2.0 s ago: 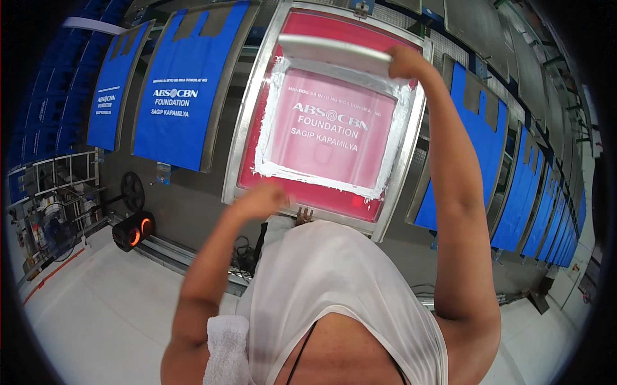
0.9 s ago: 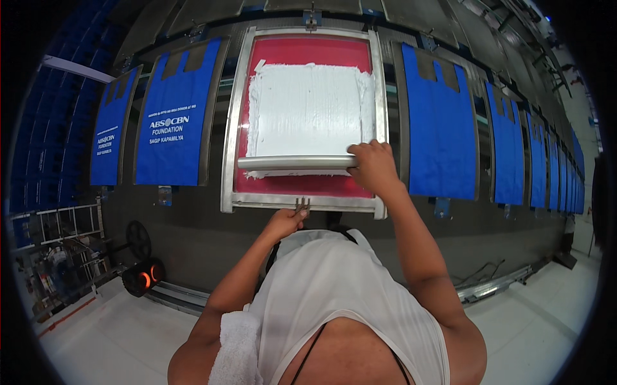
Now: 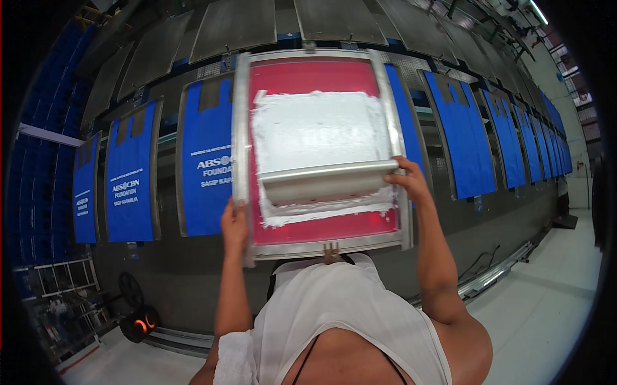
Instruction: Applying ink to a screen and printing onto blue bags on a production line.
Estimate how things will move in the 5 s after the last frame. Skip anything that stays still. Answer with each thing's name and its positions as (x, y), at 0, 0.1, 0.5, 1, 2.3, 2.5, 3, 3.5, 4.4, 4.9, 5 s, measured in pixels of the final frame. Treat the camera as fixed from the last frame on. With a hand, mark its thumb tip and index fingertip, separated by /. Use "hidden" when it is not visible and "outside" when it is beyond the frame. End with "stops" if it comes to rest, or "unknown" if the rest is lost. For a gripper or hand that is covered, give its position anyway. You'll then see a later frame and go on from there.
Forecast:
metal-framed pink printing screen: (321, 149) (351, 147) (378, 150) (373, 155) (379, 144) (379, 144) (379, 144) (379, 144) (379, 144) (363, 148) (365, 148)
aluminum-handled squeegee: (330, 181) (358, 178) (379, 174) (374, 165) (389, 208) (386, 209) (366, 113) (373, 156) (365, 112) (349, 96) (351, 98)
left hand: (239, 203)/(234, 197) (271, 194)/(266, 188) (302, 194)/(293, 189) (300, 183)/(290, 179) (355, 219)/(356, 208) (354, 226)/(355, 215) (340, 124)/(334, 113) (340, 170)/(342, 156) (338, 118)/(333, 110) (384, 245)/(376, 253) (386, 240)/(386, 249)
right hand: (386, 181)/(386, 170) (412, 179)/(411, 169) (427, 170)/(424, 157) (422, 164)/(418, 153) (424, 205)/(420, 199) (423, 213)/(418, 205) (401, 119)/(394, 113) (407, 161)/(399, 153) (399, 117)/(389, 110) (393, 97)/(380, 90) (384, 96)/(370, 89)

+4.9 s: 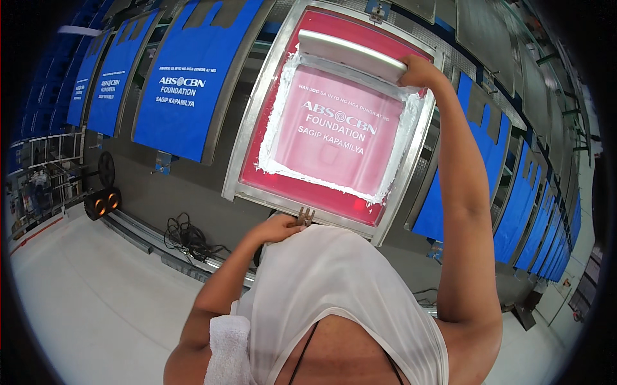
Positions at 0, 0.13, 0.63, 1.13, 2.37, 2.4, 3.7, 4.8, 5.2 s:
metal-framed pink printing screen: (337, 116) (339, 116) (337, 121) (345, 121) (468, 196) (469, 195) (476, 192) stops
aluminum-handled squeegee: (352, 54) (354, 56) (325, 178) (326, 162) (452, 204) (452, 204) (452, 227) (445, 229) (461, 180)
left hand: (304, 227)/(295, 230) (310, 223)/(309, 231) (313, 222)/(305, 236) (305, 213)/(298, 221) (393, 187)/(385, 175) (393, 185)/(385, 173) (431, 220)/(433, 211) (416, 224)/(426, 215) (437, 177)/(438, 161)
right hand: (405, 78)/(397, 64) (394, 71)/(384, 57) (356, 198)/(347, 178) (377, 188)/(384, 175) (481, 222)/(483, 214) (480, 222)/(482, 213) (473, 240)/(473, 232) (463, 242)/(465, 233) (482, 204)/(480, 191)

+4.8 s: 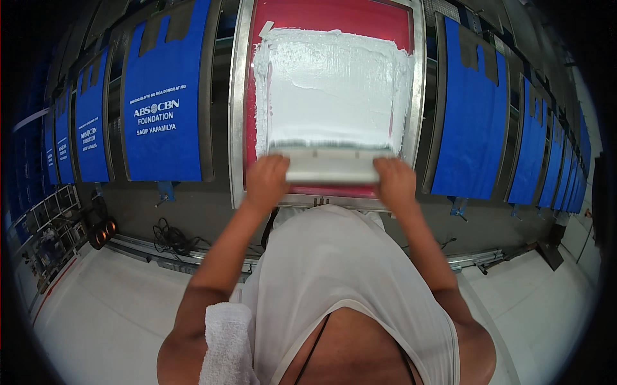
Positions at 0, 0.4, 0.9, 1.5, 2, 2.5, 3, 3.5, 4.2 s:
metal-framed pink printing screen: (329, 93) (329, 93) (329, 93) (329, 93) (329, 93) (325, 96) (330, 103) (339, 106) (327, 94)
aluminum-handled squeegee: (332, 166) (328, 93) (332, 60) (332, 125) (327, 19) (322, 26) (332, 188) (336, 124) (344, 130)
left hand: (282, 171)/(286, 156) (279, 106)/(277, 87) (286, 69)/(285, 54) (281, 134)/(285, 118) (288, 119)/(275, 114) (323, 215)/(321, 222) (324, 204)/(322, 216) (253, 151)/(252, 163) (236, 141)/(233, 131)
right hand: (382, 177)/(378, 163) (391, 114)/(382, 97) (387, 79)/(380, 64) (387, 144)/(378, 125) (400, 35)/(388, 20) (366, 32)/(348, 17) (359, 197)/(348, 181) (395, 140)/(397, 130) (401, 147)/(404, 133)

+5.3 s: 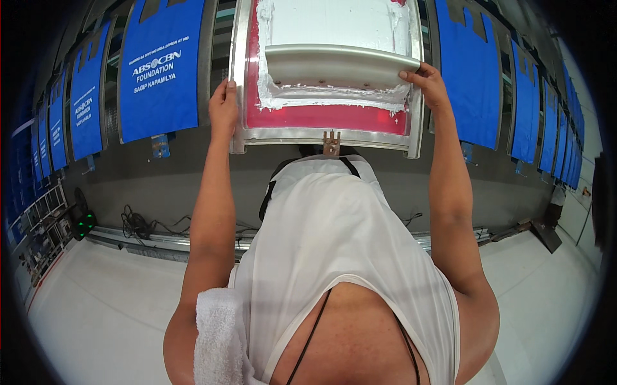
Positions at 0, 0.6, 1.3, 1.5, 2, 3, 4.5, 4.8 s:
metal-framed pink printing screen: (330, 48) (333, 35) (333, 35) (333, 35) (333, 35) (333, 35) (327, 39) (326, 41)
aluminum-handled squeegee: (340, 65) (342, 85) (338, 116) (336, 122) (327, 4) (337, 122) (338, 97) (335, 107)
left hand: (233, 83)/(230, 79) (285, 83)/(284, 71) (290, 126)/(291, 111) (287, 132)/(291, 117) (291, 14)/(282, 8) (283, 123)/(291, 108) (335, 151)/(332, 166) (329, 149)/(328, 160)
right hand: (402, 74)/(402, 65) (402, 99)/(392, 85) (394, 124)/(387, 113) (392, 135)/(389, 125) (381, 22)/(374, 14) (389, 125)/(377, 111) (371, 105)/(355, 88) (380, 116)/(373, 96)

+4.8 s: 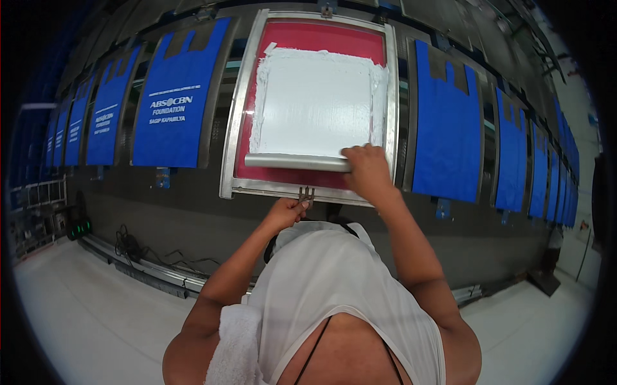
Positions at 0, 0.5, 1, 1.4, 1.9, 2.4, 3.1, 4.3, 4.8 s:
metal-framed pink printing screen: (315, 102) (311, 108) (324, 102) (320, 108) (321, 118) (322, 106) stops
aluminum-handled squeegee: (313, 164) (314, 131) (333, 138) (328, 137) (327, 133) (321, 171) (320, 156) (322, 165) (319, 148)
left hand: (309, 202)/(307, 213) (228, 136)/(223, 133) (242, 137)/(238, 130) (239, 138)/(234, 131) (243, 133)/(240, 127) (281, 169)/(281, 157) (276, 161)/(277, 149) (278, 166)/(285, 154) (275, 149)/(278, 135)
right hand: (354, 174)/(348, 155) (368, 142)/(369, 132) (383, 150)/(385, 139) (379, 146)/(382, 134) (378, 144)/(380, 133) (373, 179)/(368, 167) (375, 163)/(368, 154) (369, 173)/(360, 159) (373, 155)/(362, 140)

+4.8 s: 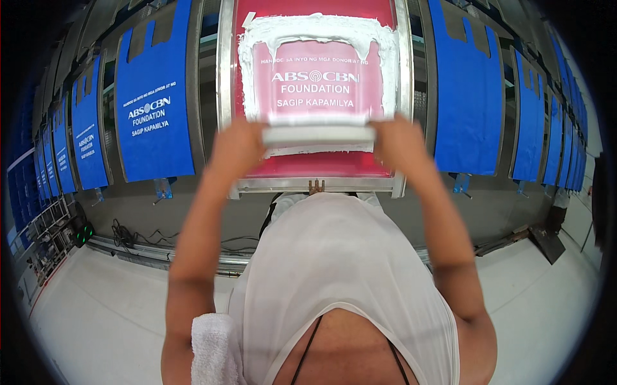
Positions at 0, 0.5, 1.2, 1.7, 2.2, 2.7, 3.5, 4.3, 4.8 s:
metal-framed pink printing screen: (315, 82) (315, 82) (316, 79) (315, 80) (319, 85) (330, 89) (459, 111) (459, 112) (470, 112)
aluminum-handled squeegee: (317, 135) (313, 32) (301, 10) (324, 159) (323, 127) (332, 120) (457, 126) (455, 135) (472, 112)
left hand: (264, 142)/(265, 124) (271, 46)/(267, 34) (321, 201)/(323, 206) (326, 200)/(320, 215) (312, 187)/(301, 198) (226, 141)/(220, 133) (390, 125)/(373, 115) (396, 131)/(375, 114) (443, 107)/(445, 96)
right hand: (383, 139)/(369, 120) (369, 44)/(360, 32) (350, 16)/(334, 2) (358, 164)/(344, 150) (386, 140)/(387, 124) (400, 125)/(399, 112) (494, 141)/(492, 129) (492, 153)/(491, 143) (495, 128)/(493, 119)

